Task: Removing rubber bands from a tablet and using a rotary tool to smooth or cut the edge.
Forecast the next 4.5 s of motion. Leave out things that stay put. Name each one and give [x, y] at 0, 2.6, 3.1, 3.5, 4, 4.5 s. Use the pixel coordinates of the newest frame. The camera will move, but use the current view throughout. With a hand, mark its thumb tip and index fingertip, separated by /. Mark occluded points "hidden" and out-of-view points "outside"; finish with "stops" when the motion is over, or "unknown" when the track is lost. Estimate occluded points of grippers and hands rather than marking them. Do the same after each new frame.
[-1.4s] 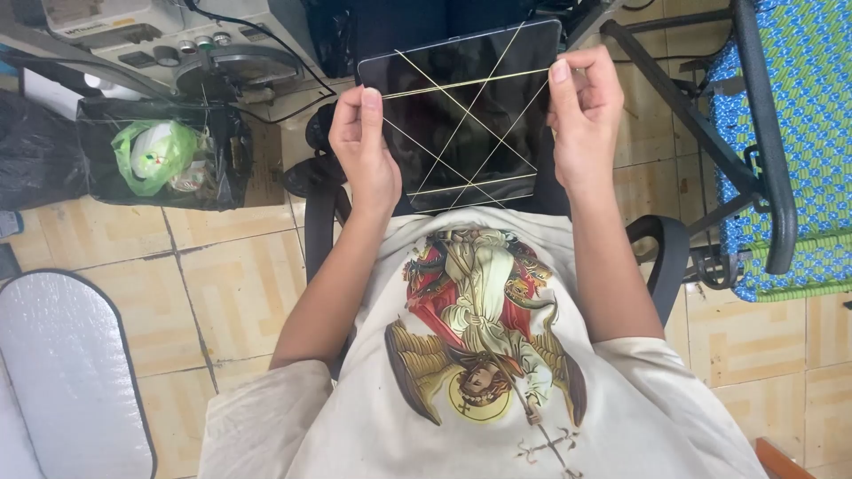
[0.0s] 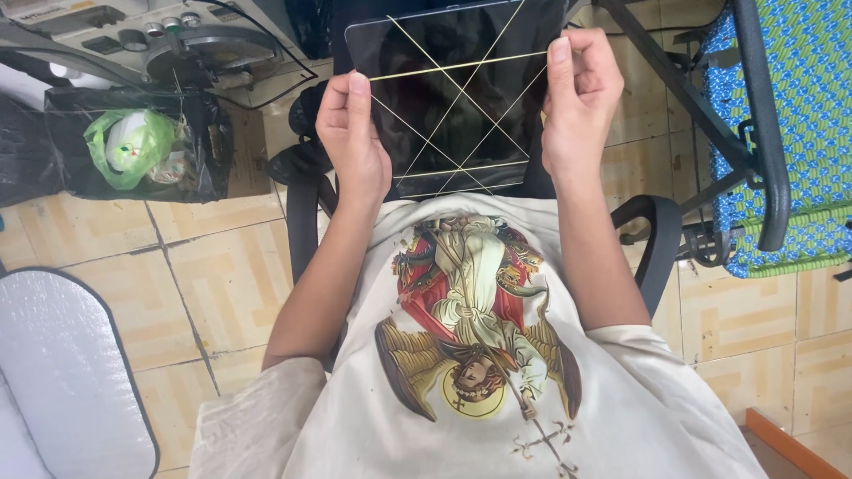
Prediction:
black tablet: [455, 96] [448, 150] [463, 139] [460, 147] [447, 245] [446, 230]
yellow rubber band: [459, 65] [395, 130] [401, 120] [408, 137] [397, 257] [391, 238]
yellow rubber band: hidden hidden hidden hidden [423, 143] [447, 126]
right hand: [557, 42]/[552, 58] [504, 113]/[479, 110] [495, 109]/[491, 112] [498, 113]/[508, 120] [478, 190]/[450, 70] [468, 169]/[437, 102]

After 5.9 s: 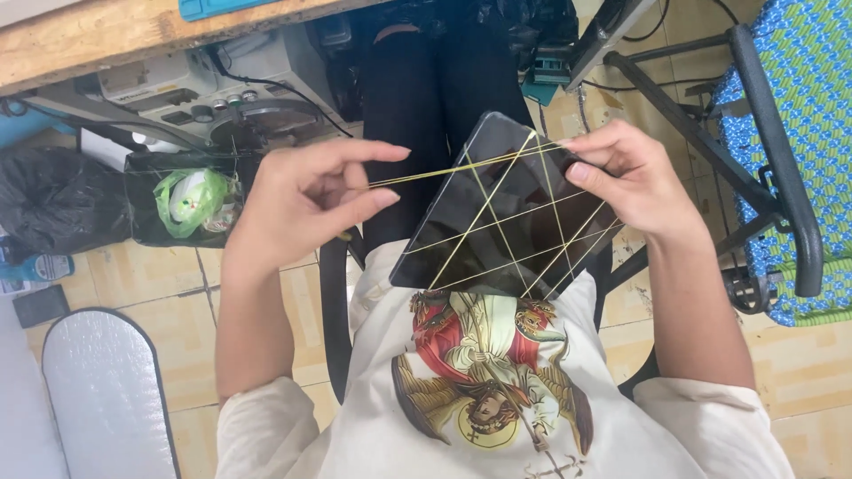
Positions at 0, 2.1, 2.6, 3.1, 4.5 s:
black tablet: [509, 216] [522, 192] [524, 175] [589, 147] [586, 187]
yellow rubber band: [482, 210] [482, 163] [498, 144] [580, 91] [572, 177]
yellow rubber band: [459, 168] hidden [527, 173] [578, 169] [560, 246]
right hand: [570, 175]/[567, 154] [586, 150]/[583, 122] [594, 156]/[598, 135] [696, 115]/[702, 93] [685, 144]/[691, 121]

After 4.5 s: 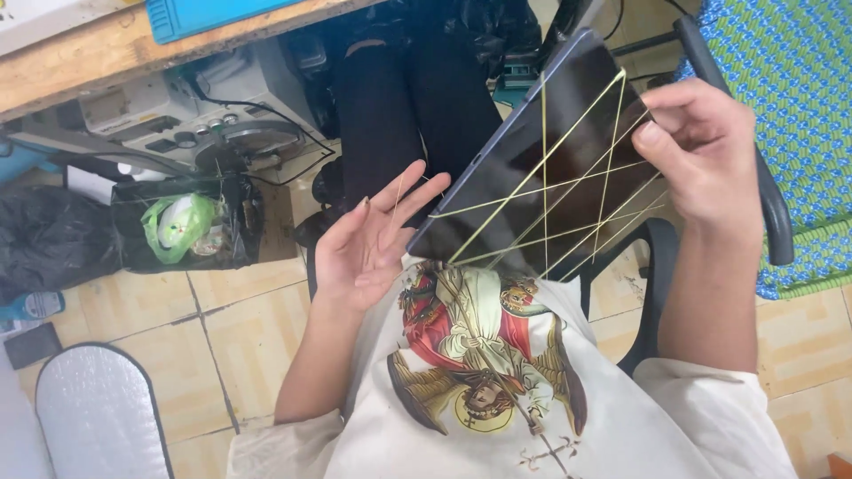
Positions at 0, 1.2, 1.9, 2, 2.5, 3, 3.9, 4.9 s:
black tablet: [552, 173] [447, 242] [387, 157] [409, 142] [433, 160] [450, 154] [442, 155] [444, 145]
yellow rubber band: [539, 165] hidden [382, 123] [398, 103] [427, 128] [442, 129] [436, 124] [443, 115]
yellow rubber band: [532, 229] hidden [390, 146] [403, 126] [430, 148] [448, 149] [440, 153] [445, 163]
left hand: [366, 201]/[415, 166] [385, 211]/[400, 221] [271, 170]/[241, 143] [307, 163]/[287, 134] [359, 151]/[362, 138] [376, 165]/[372, 160] [364, 167]/[368, 154] [356, 176]/[362, 152]
right hand: [636, 124]/[640, 104] [473, 228]/[422, 220] [480, 138]/[488, 119] [485, 144]/[497, 127] [503, 156]/[511, 139] [520, 130]/[521, 137] [519, 131]/[512, 134] [525, 148]/[518, 153]

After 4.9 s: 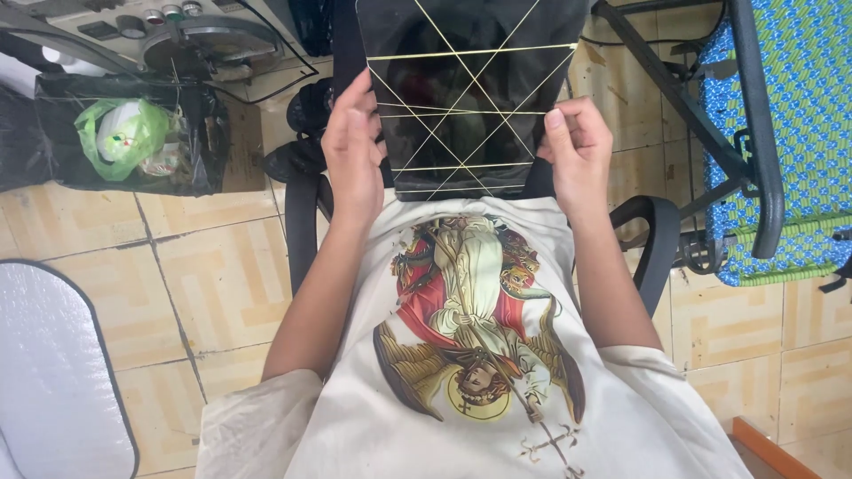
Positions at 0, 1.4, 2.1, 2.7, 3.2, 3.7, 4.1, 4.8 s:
black tablet: [466, 90] [465, 96] [520, 109] [561, 147] [557, 157] [560, 152] [550, 155] [425, 194]
yellow rubber band: [471, 52] [466, 51] outside [571, 28] [570, 51] [584, 81] [568, 74] [404, 136]
yellow rubber band: [463, 112] [463, 128] [520, 121] [560, 210] [556, 228] [552, 242] [544, 235] [446, 244]
left hand: [356, 112]/[365, 82] [382, 139]/[388, 130] [429, 202]/[411, 143] [432, 298]/[420, 254] [439, 327]/[425, 281] [447, 341]/[430, 301] [421, 315]/[413, 286] [346, 242]/[347, 223]
right hand: [557, 108]/[547, 113] [549, 114]/[540, 117] [626, 82]/[618, 107] [702, 136]/[694, 149] [681, 141]/[677, 141] [665, 140]/[630, 148] [660, 156]/[651, 111] [544, 277]/[537, 208]

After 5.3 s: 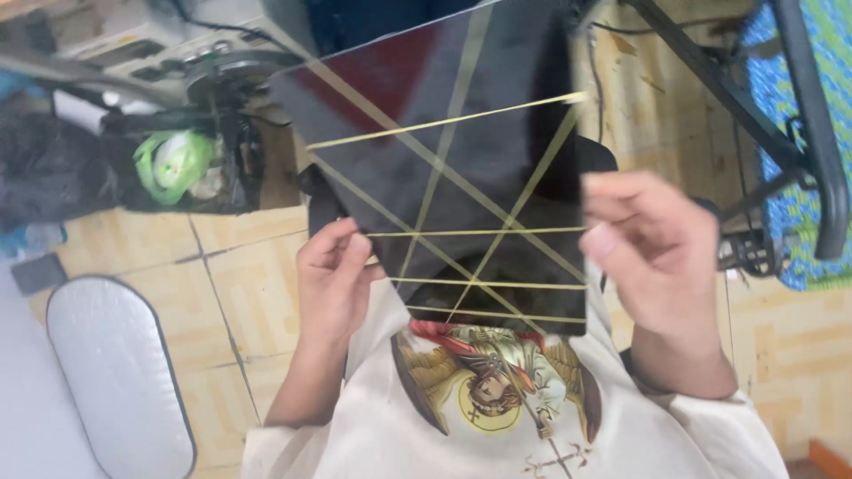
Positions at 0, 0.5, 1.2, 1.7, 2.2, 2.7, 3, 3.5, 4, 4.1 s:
black tablet: [459, 186] [542, 136] [556, 110] [473, 157] [464, 113] [447, 140] [460, 147] [474, 149] stops
yellow rubber band: [446, 121] [556, 89] [553, 47] [436, 129] [459, 88] [445, 116] [471, 125] [479, 127] [476, 135] [478, 134]
yellow rubber band: [473, 232] [520, 204] [554, 144] [494, 183] [483, 156] [456, 178] [469, 181] stops
left hand: [363, 243]/[358, 224] [416, 238]/[412, 201] outside outside outside [306, 121]/[332, 112] [350, 139]/[348, 129] [374, 140]/[369, 135] [376, 146]/[372, 150] [377, 146]/[373, 151]
right hand: [585, 229]/[584, 187] [642, 133]/[651, 127] [687, 75]/[653, 81] [546, 117]/[530, 120] [575, 90]/[569, 73] [554, 119]/[553, 96] [593, 94]/[576, 74] [593, 94]/[573, 100] [592, 106]/[575, 108] [592, 106]/[575, 110]

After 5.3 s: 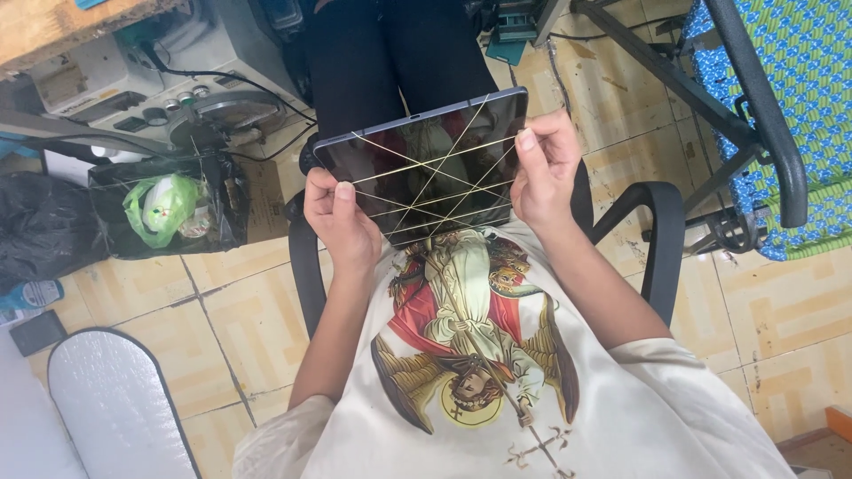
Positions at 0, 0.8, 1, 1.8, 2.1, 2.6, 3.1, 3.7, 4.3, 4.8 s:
black tablet: [429, 170] [429, 166] [427, 165] [425, 163] [432, 158] [435, 145] [416, 142] [451, 230] [453, 216] [485, 161]
yellow rubber band: [434, 160] [435, 163] [435, 165] [436, 169] [438, 167] [433, 147] [420, 151] hidden hidden hidden
yellow rubber band: [439, 200] [439, 197] [439, 197] [439, 195] [442, 190] [437, 179] [434, 180] hidden hidden hidden
yellow rubber band: hidden hidden hidden hidden hidden hidden hidden [385, 188] [389, 171] [402, 165]
left hand: [340, 183]/[338, 192] [342, 184]/[339, 193] [343, 185]/[340, 194] [347, 190]/[343, 197] [354, 186]/[350, 193] [345, 173]/[353, 163] [312, 166]/[326, 156] [275, 190]/[380, 159] [315, 139]/[383, 115] [355, 261]/[341, 249]
right hand: [537, 131]/[529, 133] [530, 139]/[522, 138] [529, 141]/[521, 142] [524, 142]/[519, 145] [528, 138]/[524, 143] [524, 123]/[524, 123] [499, 107]/[486, 101] [440, 213]/[440, 196] [418, 191]/[395, 178] [526, 88]/[520, 51]

